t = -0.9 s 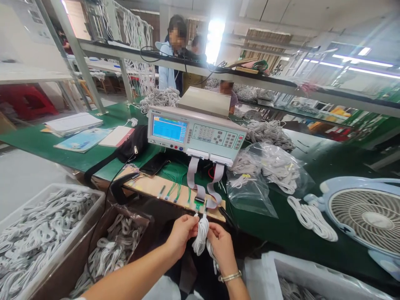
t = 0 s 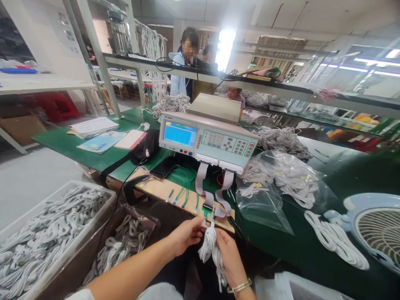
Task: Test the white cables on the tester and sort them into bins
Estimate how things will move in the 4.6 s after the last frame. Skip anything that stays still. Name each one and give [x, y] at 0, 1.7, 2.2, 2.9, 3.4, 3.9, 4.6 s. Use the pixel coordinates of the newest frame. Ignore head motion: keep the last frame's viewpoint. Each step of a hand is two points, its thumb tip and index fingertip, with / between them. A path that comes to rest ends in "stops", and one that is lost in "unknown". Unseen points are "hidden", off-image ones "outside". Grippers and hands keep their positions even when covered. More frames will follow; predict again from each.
coiled white cable: [219, 265] [199, 261] [204, 260] [212, 259] [210, 249] [207, 245] [207, 242]
left hand: [203, 217]/[207, 225] [203, 242]/[207, 251] [154, 214]/[164, 208] [207, 238]/[204, 242] [206, 230]/[201, 233] [205, 224]/[202, 231] [205, 221]/[206, 227]
right hand: [213, 230]/[207, 227] [211, 249]/[210, 241] unknown

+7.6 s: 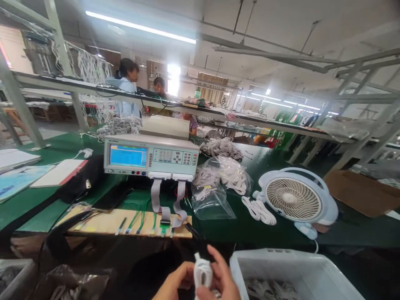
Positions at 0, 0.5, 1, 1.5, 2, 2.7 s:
coiled white cable: [202, 274] [185, 279] [169, 283] [166, 271] [162, 262] [161, 258]
coiled white cable: hidden hidden hidden [177, 295] [172, 275] [169, 275]

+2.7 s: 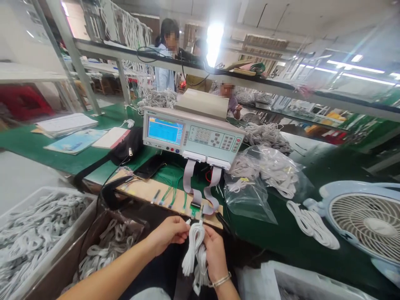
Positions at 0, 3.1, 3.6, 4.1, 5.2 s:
coiled white cable: [201, 268] hidden hidden [220, 283] [186, 278]

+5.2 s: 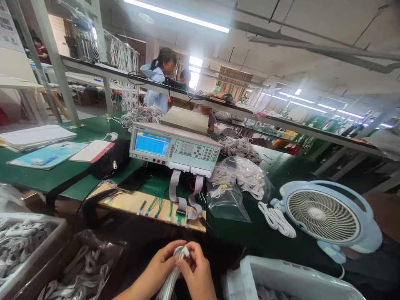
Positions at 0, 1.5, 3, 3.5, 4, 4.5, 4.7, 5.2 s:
coiled white cable: [173, 275] [177, 251] hidden hidden hidden hidden hidden hidden
coiled white cable: hidden hidden hidden hidden outside outside [172, 281] [179, 261]
coiled white cable: hidden hidden hidden hidden outside outside [212, 294] hidden
left hand: [182, 256]/[185, 242] [178, 228]/[176, 233] [144, 276]/[149, 278] unknown
right hand: [181, 258]/[184, 252] [191, 238]/[189, 235] [231, 266]/[228, 270] outside outside outside/[196, 299] [201, 270]/[196, 259] [186, 257]/[185, 255]

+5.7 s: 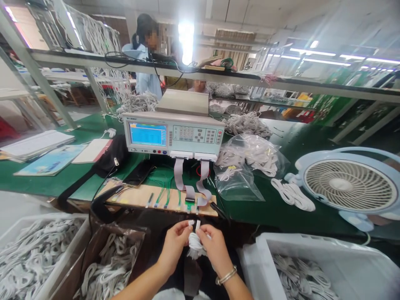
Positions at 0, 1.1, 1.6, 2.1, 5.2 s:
coiled white cable: [195, 242] [193, 235] [191, 230] [184, 244] hidden
coiled white cable: hidden [209, 254] [201, 236] hidden [200, 251]
left hand: [193, 226]/[193, 225] [189, 216]/[190, 221] [186, 206]/[193, 214] [189, 240]/[191, 225] [197, 228]/[196, 236]
right hand: [197, 230]/[195, 235] [200, 224]/[197, 223] [193, 213]/[189, 216] [185, 233]/[185, 245] [205, 237]/[204, 239]

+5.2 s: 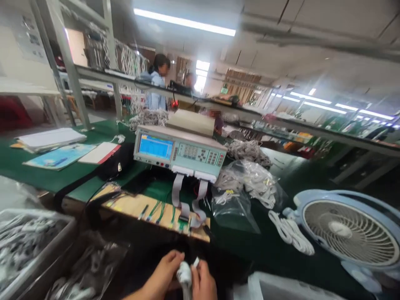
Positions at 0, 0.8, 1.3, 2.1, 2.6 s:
coiled white cable: [185, 279] [181, 256] stops
left hand: [186, 251]/[183, 261] [177, 237]/[174, 243] [176, 234]/[174, 242] [177, 227]/[183, 236] [179, 228]/[184, 236]
right hand: [193, 264]/[191, 266] [186, 238]/[183, 237] [187, 249]/[185, 247] [187, 238]/[186, 245] [185, 232]/[180, 236]

